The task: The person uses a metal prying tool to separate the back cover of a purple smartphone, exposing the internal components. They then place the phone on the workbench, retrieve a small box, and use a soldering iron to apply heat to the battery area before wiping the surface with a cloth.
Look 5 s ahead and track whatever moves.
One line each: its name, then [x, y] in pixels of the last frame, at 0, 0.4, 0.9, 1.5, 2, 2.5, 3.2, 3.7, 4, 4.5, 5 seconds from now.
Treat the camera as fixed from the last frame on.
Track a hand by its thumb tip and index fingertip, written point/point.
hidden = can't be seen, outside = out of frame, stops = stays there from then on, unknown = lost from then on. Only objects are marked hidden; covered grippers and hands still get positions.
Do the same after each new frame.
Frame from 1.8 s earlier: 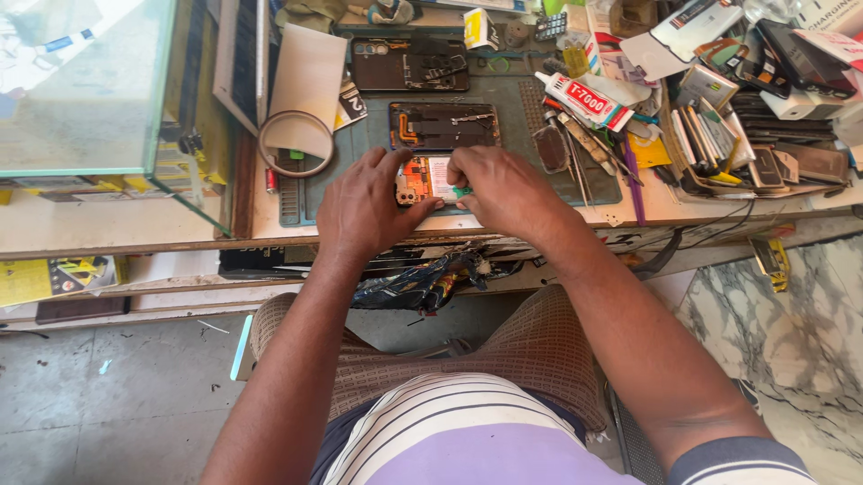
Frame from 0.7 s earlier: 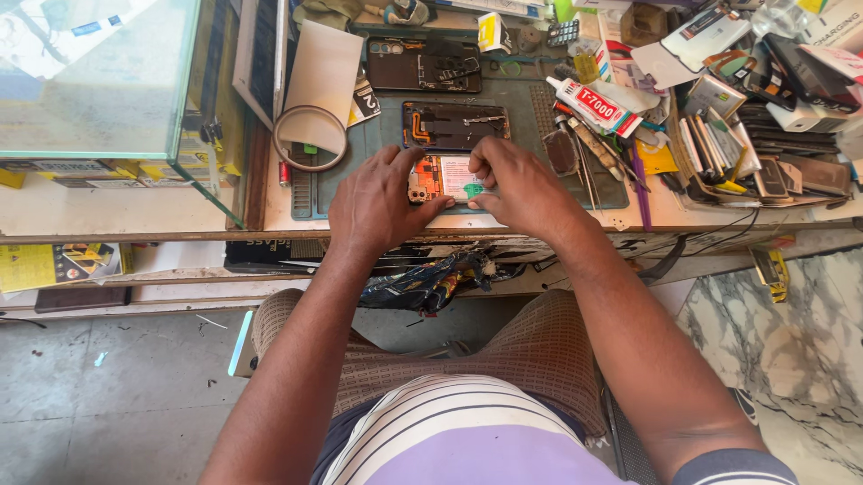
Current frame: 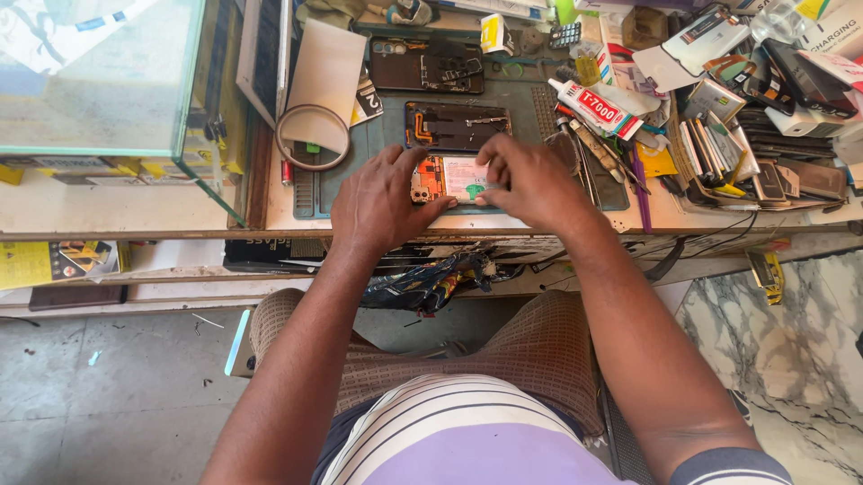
opened smartphone with exposed battery and green pull tab: [458, 181] [457, 180] [457, 182] [457, 182] [457, 182] [457, 182] [464, 179] [487, 176] [492, 176] [493, 174] [487, 175]
left hand: [449, 203]/[419, 152] [449, 204]/[418, 152] [449, 203]/[418, 154] [449, 206]/[417, 154] [450, 204]/[417, 154] [450, 203]/[418, 153] [453, 195]/[439, 169] [467, 179]/[471, 176] [470, 179]/[474, 173] [479, 178]/[478, 175] [470, 191]/[474, 175]
right hand: [482, 197]/[484, 172] [482, 194]/[487, 190] [490, 188]/[489, 182] [485, 195]/[490, 190] [483, 188]/[490, 183] [481, 187]/[488, 178] [483, 214]/[492, 181] [492, 202]/[500, 177] stops

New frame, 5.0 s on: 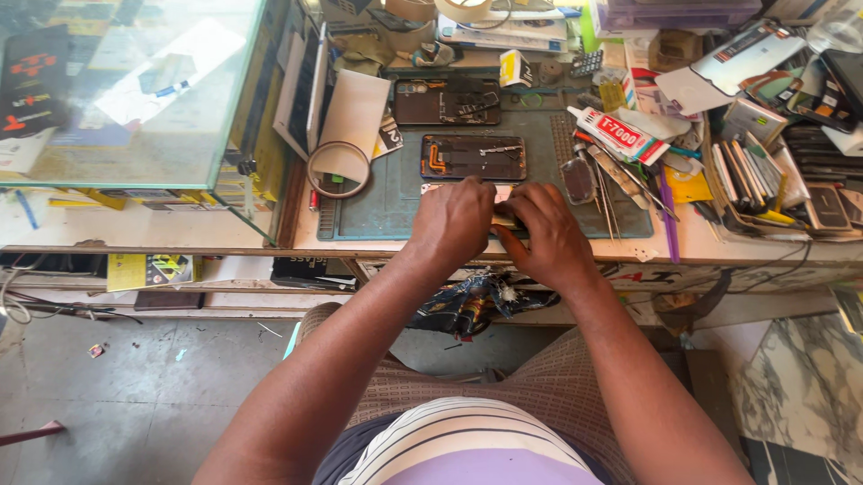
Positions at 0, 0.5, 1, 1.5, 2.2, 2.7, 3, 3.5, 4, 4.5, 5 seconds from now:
opened smartphone with exposed battery and green pull tab: [494, 203] [493, 204] [496, 200] [493, 202] [500, 201] [502, 201] [488, 202] [493, 199] [479, 200] [476, 205] [475, 207]
left hand: [481, 219]/[484, 203] [480, 210]/[479, 201] [474, 209]/[483, 202] [473, 204]/[476, 205] [493, 203]/[486, 205] [485, 221]/[486, 208] [474, 205]/[476, 199] [486, 210]/[477, 205] [485, 226]/[479, 207] [475, 238]/[470, 204] [476, 239]/[468, 205]
right hand: [499, 231]/[505, 205] [499, 227]/[507, 200] [500, 229]/[509, 203] [498, 226]/[508, 205] [501, 228]/[515, 199] [502, 225]/[515, 201] [498, 224]/[509, 202] [499, 226]/[507, 200] [493, 227]/[498, 213] [490, 225]/[495, 214] [490, 237]/[492, 233]

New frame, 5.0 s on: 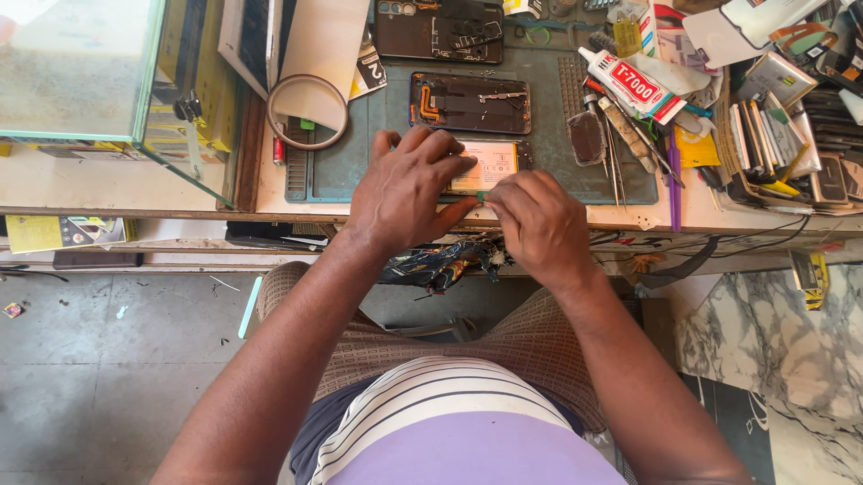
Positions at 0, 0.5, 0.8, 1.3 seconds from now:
right hand: [490, 202]/[493, 198] [489, 197]/[495, 194] [484, 185]/[495, 180] [483, 194]/[494, 176]

